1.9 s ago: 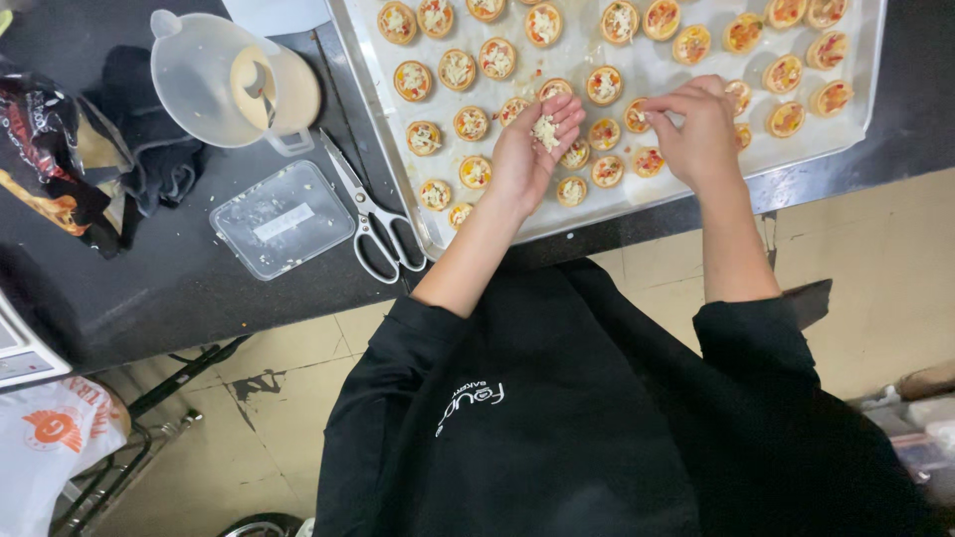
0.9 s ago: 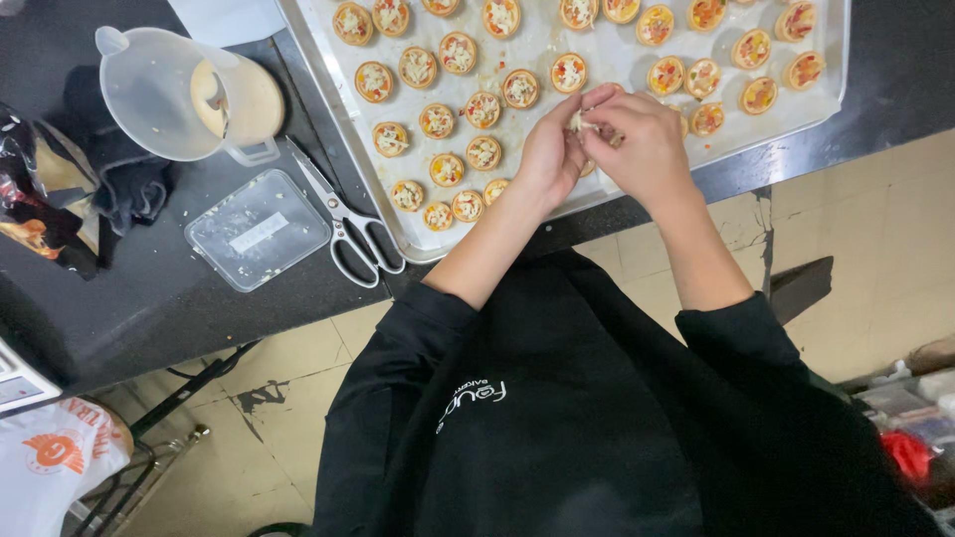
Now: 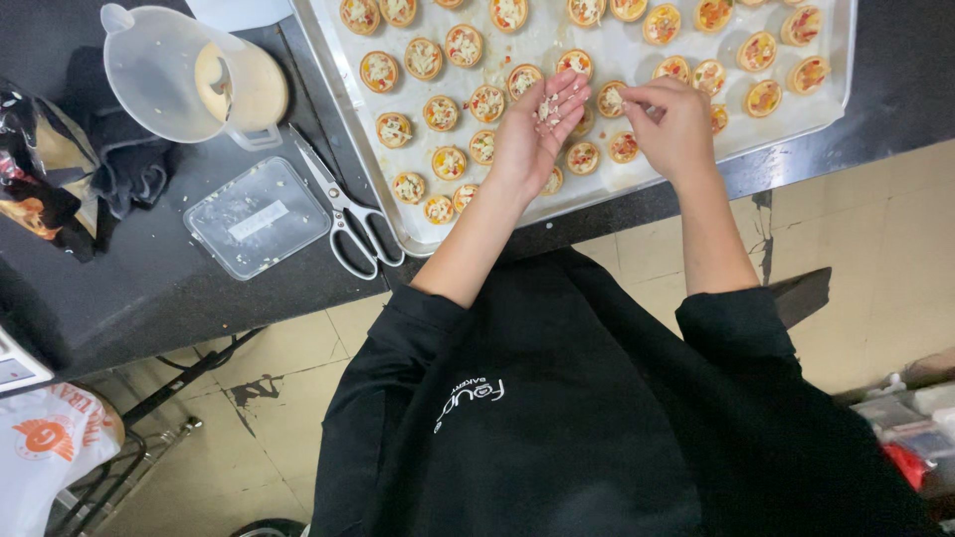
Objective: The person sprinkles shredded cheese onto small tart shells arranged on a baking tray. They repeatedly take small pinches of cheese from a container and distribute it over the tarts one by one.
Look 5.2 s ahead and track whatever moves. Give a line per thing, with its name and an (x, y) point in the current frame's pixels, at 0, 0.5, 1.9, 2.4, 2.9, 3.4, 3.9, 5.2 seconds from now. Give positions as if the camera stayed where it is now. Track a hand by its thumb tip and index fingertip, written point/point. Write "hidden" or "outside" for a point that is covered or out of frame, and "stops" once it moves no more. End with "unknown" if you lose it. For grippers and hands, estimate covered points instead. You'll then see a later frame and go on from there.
handful of shredded cheese: (549, 110) (543, 115) (531, 119) (568, 124) (564, 130) hidden hidden hidden
left hand: (538, 81)/(573, 74) (532, 86)/(565, 78) (520, 92)/(554, 84) (548, 101)/(587, 87) (551, 107)/(580, 85) (554, 107)/(585, 84) (529, 93)/(563, 79) (498, 112)/(536, 97)
right hand: (625, 104)/(623, 93) (617, 108)/(623, 94) (617, 111)/(627, 93) (555, 139)/(568, 104) (553, 136)/(564, 113) (557, 134)/(561, 116) (592, 123)/(593, 117) (544, 137)/(550, 131)

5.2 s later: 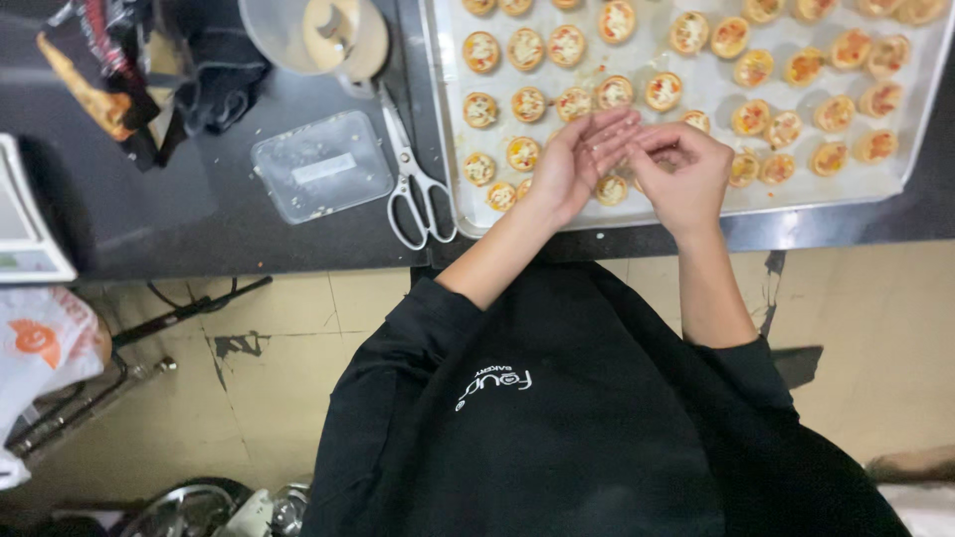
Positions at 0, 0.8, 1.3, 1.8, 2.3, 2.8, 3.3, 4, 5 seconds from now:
clear rectangular plastic container: (321, 167) (303, 172) (277, 176) (282, 175) (286, 176) (261, 174) (272, 170) (259, 173) (261, 167)
left hand: (582, 115)/(621, 108) (297, 175)/(296, 148) (264, 193)/(268, 173) (284, 227)/(303, 219) (279, 216)/(282, 212) (226, 170)/(223, 160) (255, 157)/(255, 132) (250, 167)/(241, 149) (260, 170)/(259, 164)
right hand: (630, 145)/(638, 141) (322, 168)/(320, 163) (332, 160)/(330, 153) (339, 189)/(332, 178) (341, 181)/(342, 178) (281, 133)/(289, 120) (269, 137)/(262, 132) (279, 161)/(277, 149) (266, 168)/(266, 161)

